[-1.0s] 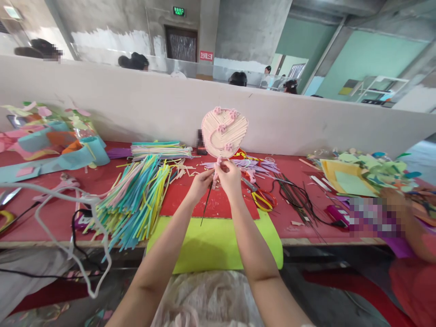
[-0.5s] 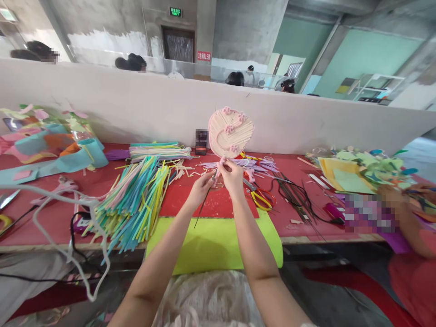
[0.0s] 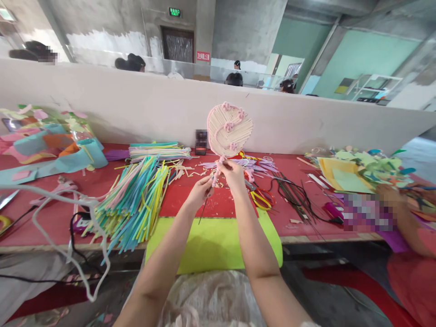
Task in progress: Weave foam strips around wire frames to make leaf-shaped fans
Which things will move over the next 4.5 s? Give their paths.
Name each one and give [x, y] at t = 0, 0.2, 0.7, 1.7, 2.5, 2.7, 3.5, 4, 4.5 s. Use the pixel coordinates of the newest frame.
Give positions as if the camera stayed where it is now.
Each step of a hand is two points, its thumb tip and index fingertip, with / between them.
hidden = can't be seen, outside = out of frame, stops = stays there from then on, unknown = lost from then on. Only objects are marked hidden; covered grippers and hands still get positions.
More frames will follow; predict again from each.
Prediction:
pink and lilac flower-decorated woven fans: [229, 130] [228, 129] [232, 128] [227, 130] [232, 142] [235, 141] [249, 155] [248, 152] [250, 148]
left hand: [214, 180]/[217, 182] [216, 181]/[216, 184] [215, 185]/[218, 182] [216, 183]/[219, 180] [218, 186]/[220, 191] [219, 187]/[221, 191] [200, 186]/[204, 172] [198, 182]/[200, 170] [201, 183]/[203, 171]
right hand: [220, 162]/[218, 167] [220, 162]/[219, 169] [222, 160]/[221, 168] [219, 162]/[219, 171] [257, 140]/[241, 130] [260, 142]/[243, 132] [255, 150]/[245, 139] [251, 148]/[238, 138] [241, 146]/[237, 138]

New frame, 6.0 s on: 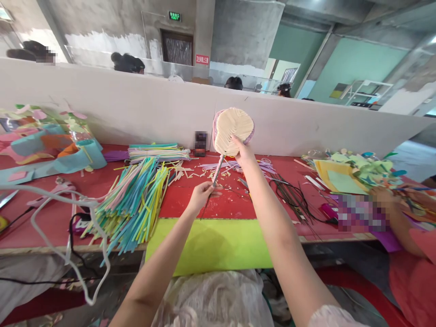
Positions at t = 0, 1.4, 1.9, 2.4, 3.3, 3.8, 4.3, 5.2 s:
pink and lilac flower-decorated woven fans: [234, 134] [233, 133] [245, 153] [254, 167] stops
cream leaf-shaped woven fan: [233, 131] [232, 132] [231, 124] [229, 125] [256, 149] [221, 123] [231, 130] [230, 133]
left hand: [215, 185]/[217, 187] [213, 185]/[216, 188] [211, 183]/[214, 185] [211, 182]/[214, 184] [204, 183]/[208, 183] [206, 177]/[208, 180] [214, 183]/[217, 187] [213, 188]/[214, 190]
right hand: [233, 137]/[234, 132] [242, 132]/[234, 131] unknown

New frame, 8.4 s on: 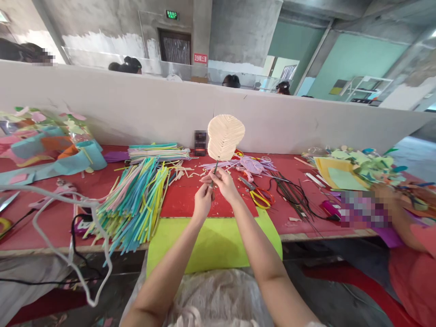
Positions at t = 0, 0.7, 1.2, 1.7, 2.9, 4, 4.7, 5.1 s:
cream leaf-shaped woven fan: [225, 136] [225, 137] [222, 138] [219, 142] [237, 135] [235, 141] [243, 145] [247, 146]
right hand: [212, 174]/[212, 175] [212, 174]/[211, 176] [211, 175]/[210, 176] [210, 176]/[209, 177] [214, 167]/[213, 168] [216, 172]/[220, 183] [225, 176]/[222, 185] [225, 178]/[222, 186]

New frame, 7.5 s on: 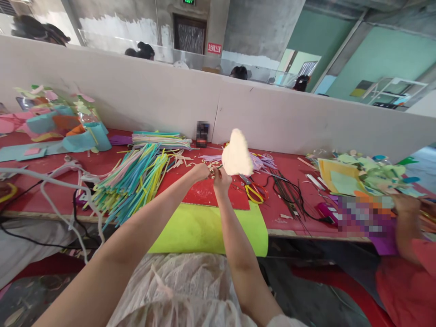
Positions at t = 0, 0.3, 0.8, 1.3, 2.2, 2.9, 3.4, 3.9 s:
cream leaf-shaped woven fan: [237, 154] [255, 153] [247, 147] [247, 144] [231, 167] [232, 147] [236, 150] [235, 150]
yellow-handled scissors: [250, 190] [250, 190] [250, 190] [250, 190] [249, 188] [270, 177] [258, 165] [259, 168]
left hand: [211, 170]/[211, 175] [206, 171]/[208, 174] [200, 177]/[201, 182] [203, 179]/[202, 183] [203, 177]/[203, 182] [200, 166]/[202, 170] [197, 176]/[201, 177] [199, 183]/[201, 185]
right hand: [215, 169]/[213, 173] [214, 166]/[213, 174] [209, 166]/[208, 173] [211, 167]/[210, 173] [257, 196]/[258, 196] [263, 175]/[266, 176] [254, 162]/[250, 170] [242, 160]/[247, 167]

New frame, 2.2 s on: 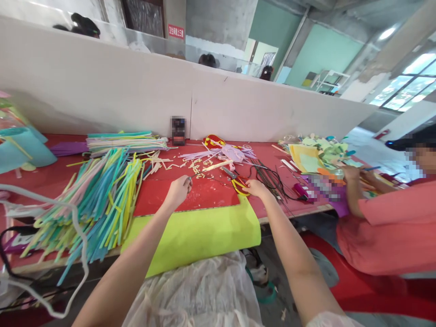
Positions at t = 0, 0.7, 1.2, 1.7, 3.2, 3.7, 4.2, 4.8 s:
cream leaf-shaped woven fan: [218, 165] [217, 144] [222, 147] [222, 148] [218, 147] [223, 171] [191, 150] [193, 149]
yellow-handled scissors: [237, 183] [256, 169] [247, 161] [248, 163] [215, 204] [224, 202] [230, 201] [227, 188]
left hand: [189, 180]/[190, 186] [184, 170]/[187, 174] [184, 183]/[188, 182] [187, 191]/[190, 191] [180, 180]/[184, 186] [185, 190]/[188, 191] [166, 173]/[168, 177] [163, 170]/[166, 175]
right hand: [245, 189]/[246, 189] [250, 168]/[252, 168] [243, 158]/[240, 167] [231, 158]/[236, 164] [210, 208]/[211, 218] unknown

